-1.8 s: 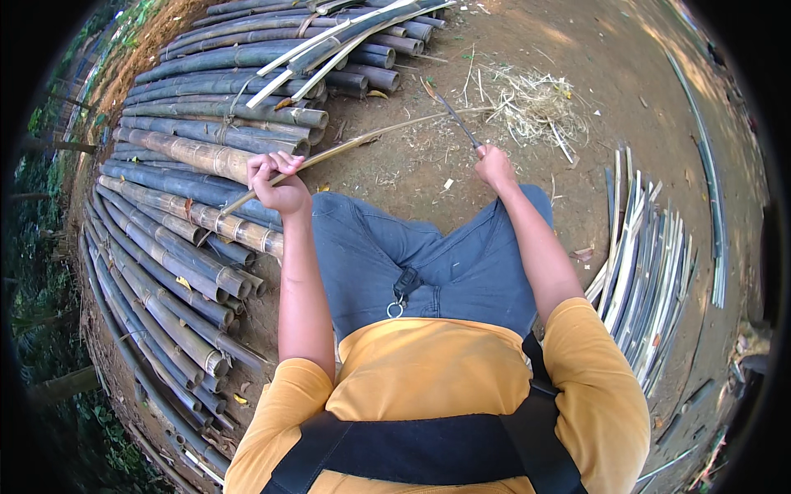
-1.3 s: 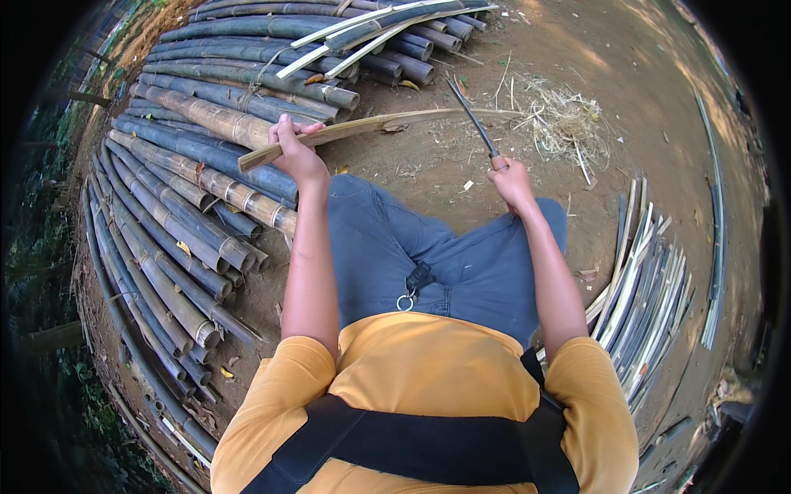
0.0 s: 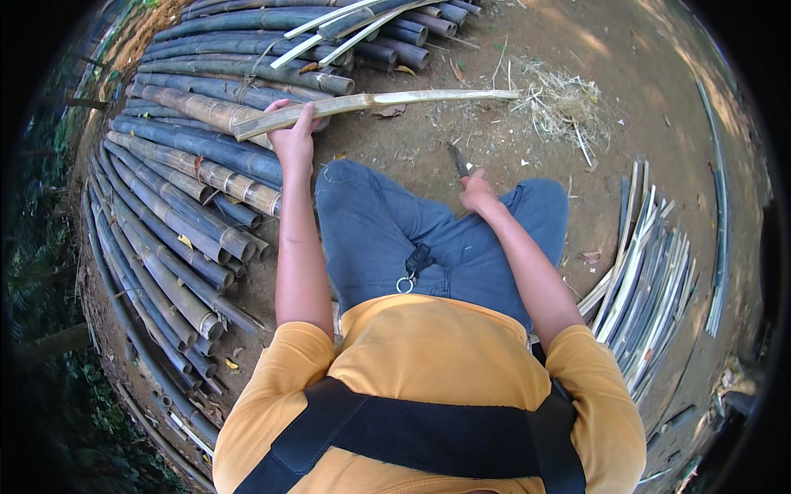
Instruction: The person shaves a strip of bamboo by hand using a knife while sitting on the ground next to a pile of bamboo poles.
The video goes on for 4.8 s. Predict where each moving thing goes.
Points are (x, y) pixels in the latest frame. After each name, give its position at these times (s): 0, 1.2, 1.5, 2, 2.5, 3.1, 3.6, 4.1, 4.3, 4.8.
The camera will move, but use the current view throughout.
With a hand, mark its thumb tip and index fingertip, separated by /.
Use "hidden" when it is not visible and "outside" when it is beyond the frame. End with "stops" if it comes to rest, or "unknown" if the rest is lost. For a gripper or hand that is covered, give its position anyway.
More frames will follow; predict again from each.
long split bamboo strip: (368, 101) outside outside (478, 53) (423, 86) (376, 110) (350, 117) (350, 106) (340, 97) (329, 124)
knife with wooden handle: (462, 169) (444, 197) (444, 197) (444, 197) (444, 197) (444, 197) (444, 197) (446, 195) (450, 191) (501, 154)
left hand: (312, 104)/(288, 100) (355, 105)/(328, 85) (398, 124)/(393, 110) (387, 105)/(385, 95) (308, 108)/(321, 110) (310, 109)/(305, 114) (313, 109)/(305, 117) (310, 99)/(309, 101) (310, 88)/(308, 92) (314, 121)/(318, 119)
right hand: (462, 188)/(477, 179) outside unknown

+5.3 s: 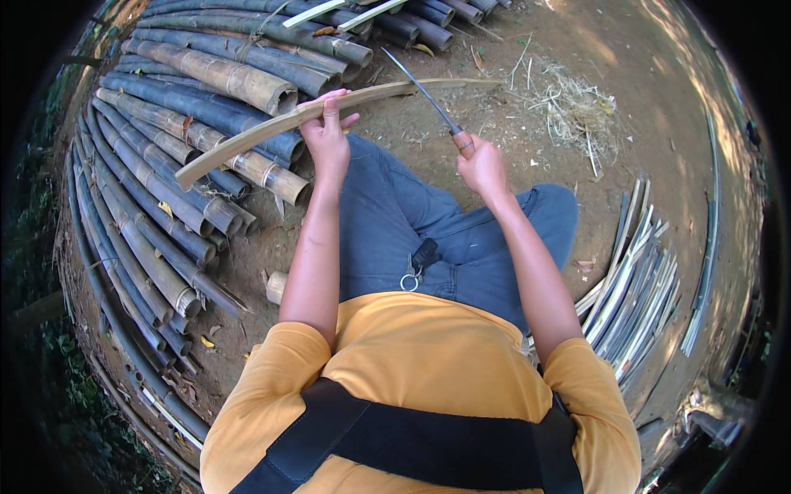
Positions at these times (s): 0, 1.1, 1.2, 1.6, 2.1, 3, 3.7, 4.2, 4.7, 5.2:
long split bamboo strip: (336, 104) (345, 94) (346, 94) (345, 99) (346, 104) (343, 87) (328, 92) (342, 80) (340, 85) (355, 69)
knife with wooden handle: (439, 110) (471, 98) (462, 99) (475, 104) (472, 106) (469, 116) (468, 123) (492, 117) (483, 116) (497, 114)
left hand: (329, 96)/(340, 92) (313, 95)/(317, 94) (312, 97)/(314, 96) (313, 101)/(315, 102) (322, 106)/(323, 105) (312, 82)/(321, 81) (282, 89)/(282, 88) (279, 77)/(279, 77) (272, 80)/(274, 80) (286, 55)/(289, 58)
right hand: (462, 151)/(465, 145) (484, 137)/(487, 134) (479, 139)/(482, 136) (483, 141)/(486, 133) (483, 141)/(488, 140) (493, 158)/(498, 150) (487, 153)/(492, 156) (503, 144)/(504, 143) (501, 139)/(503, 139) (501, 136)/(503, 140)

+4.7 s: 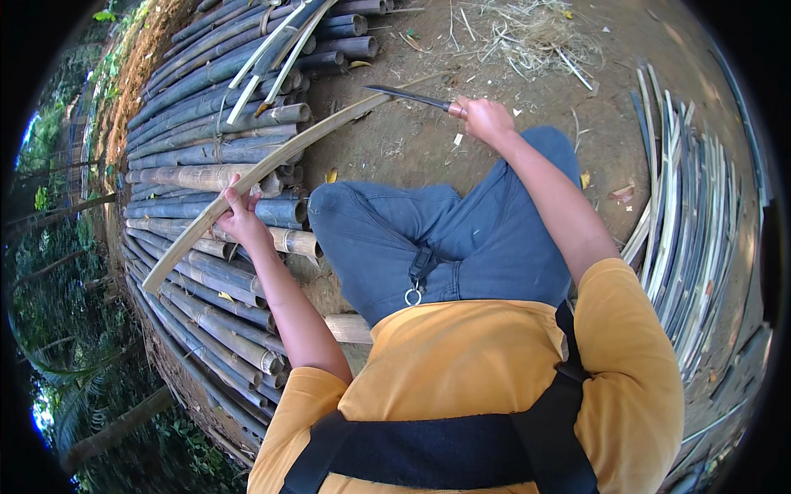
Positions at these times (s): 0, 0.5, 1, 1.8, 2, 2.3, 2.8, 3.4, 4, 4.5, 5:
long split bamboo strip: (282, 154) (280, 139) (251, 123) (221, 157) (226, 153) (229, 157) (227, 169) (221, 173) (234, 184) (247, 174) (252, 174)
knife with wooden handle: (425, 100) (439, 89) (442, 87) (416, 109) (428, 108) (430, 107) (435, 110) (440, 108) (395, 115) (389, 126) (393, 127)
left hand: (226, 186)/(232, 181) (219, 169)/(228, 163) (207, 136)/(229, 125) (172, 174)/(189, 168) (172, 174)/(189, 166) (173, 178)/(188, 170) (177, 191)/(194, 182) (180, 189)/(195, 182) (191, 187)/(204, 195) (188, 194)/(204, 204) (185, 200)/(204, 210)
right hand: (463, 109)/(468, 107) (463, 105)/(471, 107) (468, 109)/(471, 110) (454, 128)/(455, 123) (458, 123)/(459, 120) (459, 124)/(459, 120) (461, 125)/(465, 124) (463, 124)/(469, 123) (433, 149)/(438, 141) (419, 157)/(422, 146) (418, 158)/(423, 154)

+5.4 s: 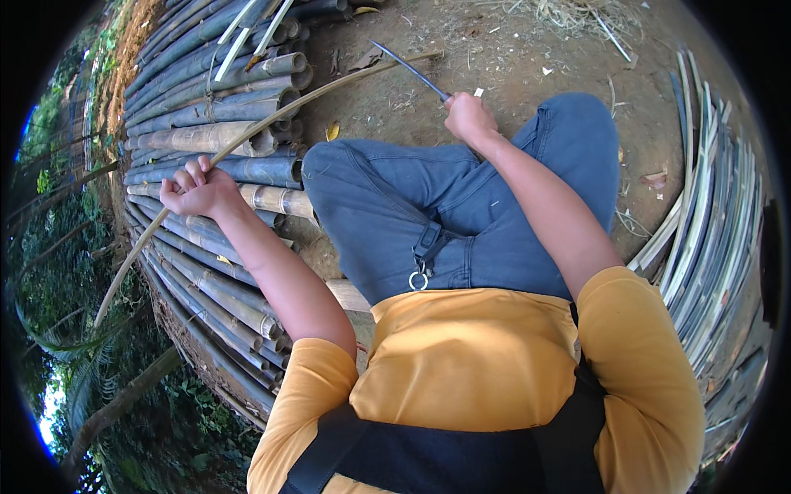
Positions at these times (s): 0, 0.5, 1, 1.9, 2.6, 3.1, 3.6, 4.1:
knife with wooden handle: (423, 79) (426, 76) (407, 73) (453, 69) (380, 83) (416, 70) (387, 77) (415, 72)
left hand: (164, 183)/(185, 193) (164, 179)/(183, 190) (165, 180)/(185, 190) (164, 173)/(180, 183) (159, 176)/(173, 178) (169, 192)/(181, 193) (165, 179)/(173, 183) (170, 181)/(181, 190)
right hand: (449, 105)/(453, 107) (452, 104)/(457, 104) (437, 101)/(439, 99) (467, 91)/(475, 94) (414, 106)/(420, 108) (440, 94)/(446, 96) (419, 101)/(424, 102) (439, 96)/(445, 97)

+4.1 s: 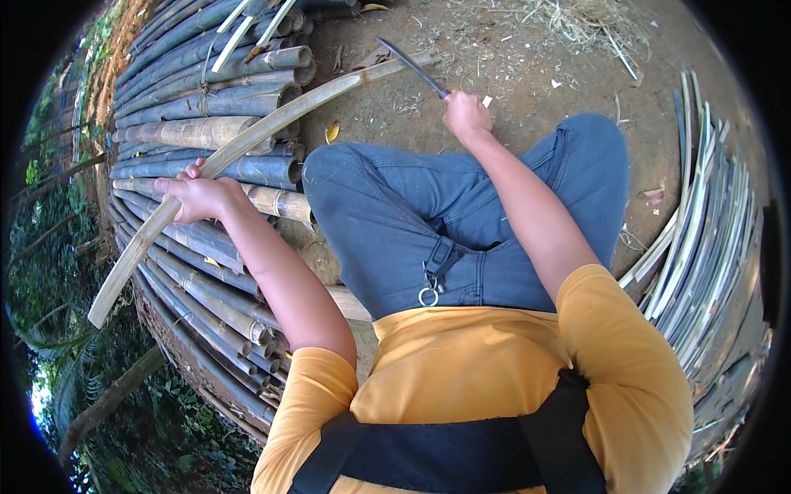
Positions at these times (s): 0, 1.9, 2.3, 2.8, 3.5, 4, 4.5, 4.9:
long split bamboo strip: (247, 140) (237, 141) (246, 139) (221, 128) (216, 123) (237, 134) (248, 128) (250, 129)
knife with wooden handle: (424, 75) (384, 81) (456, 71) (447, 65) (407, 78) (426, 76) (442, 75) (451, 74)
left hand: (160, 181)/(171, 191) (156, 184)/(166, 182) (164, 188)/(173, 188) (174, 154)/(149, 170) (172, 131)/(156, 146) (172, 158)/(163, 172) (175, 162)/(164, 175) (173, 165)/(164, 176)
right hand: (447, 102)/(452, 103) (419, 106)/(426, 109) (474, 94)/(481, 100) (461, 92)/(464, 97) (441, 110)/(444, 111) (446, 106)/(450, 109) (454, 103)/(460, 107) (465, 102)/(470, 106)

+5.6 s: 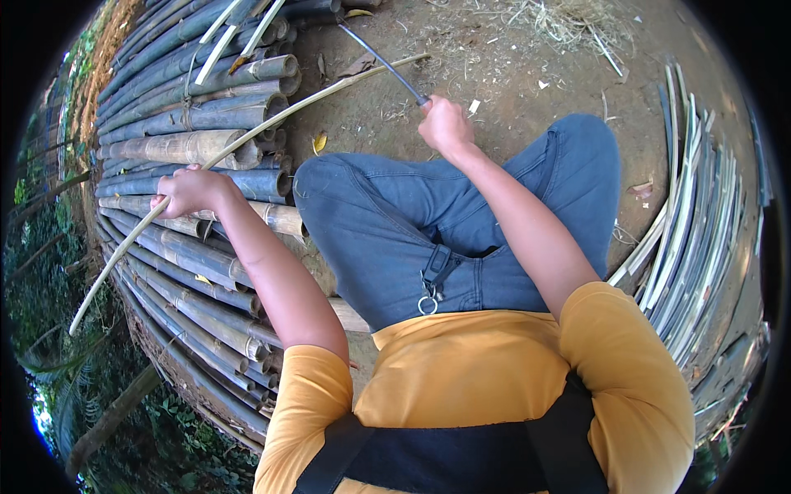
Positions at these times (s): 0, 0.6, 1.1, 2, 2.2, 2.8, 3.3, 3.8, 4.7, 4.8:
long split bamboo strip: (232, 147) (238, 152) (238, 146) (220, 120) (222, 122) (226, 123) stops
knife with wooden handle: (398, 75) (432, 75) (445, 76) (413, 71) (427, 66) (431, 64) (430, 62) (408, 63) (428, 65) (403, 65)
left hand: (163, 179)/(158, 194) (165, 193)/(160, 201) (166, 189)/(159, 197) (136, 161)/(140, 165) (138, 163)/(141, 173) (141, 168)/(144, 177) (139, 163)/(141, 173) (140, 170)/(144, 181) stops
right hand: (426, 108)/(431, 111) (448, 102)/(453, 106) (460, 101)/(464, 106) (436, 101)/(438, 102) (450, 93)/(453, 96) (453, 88)/(458, 92) (451, 85)/(456, 87) (440, 96)/(441, 91) (447, 93)/(450, 95) (431, 95)/(435, 96)

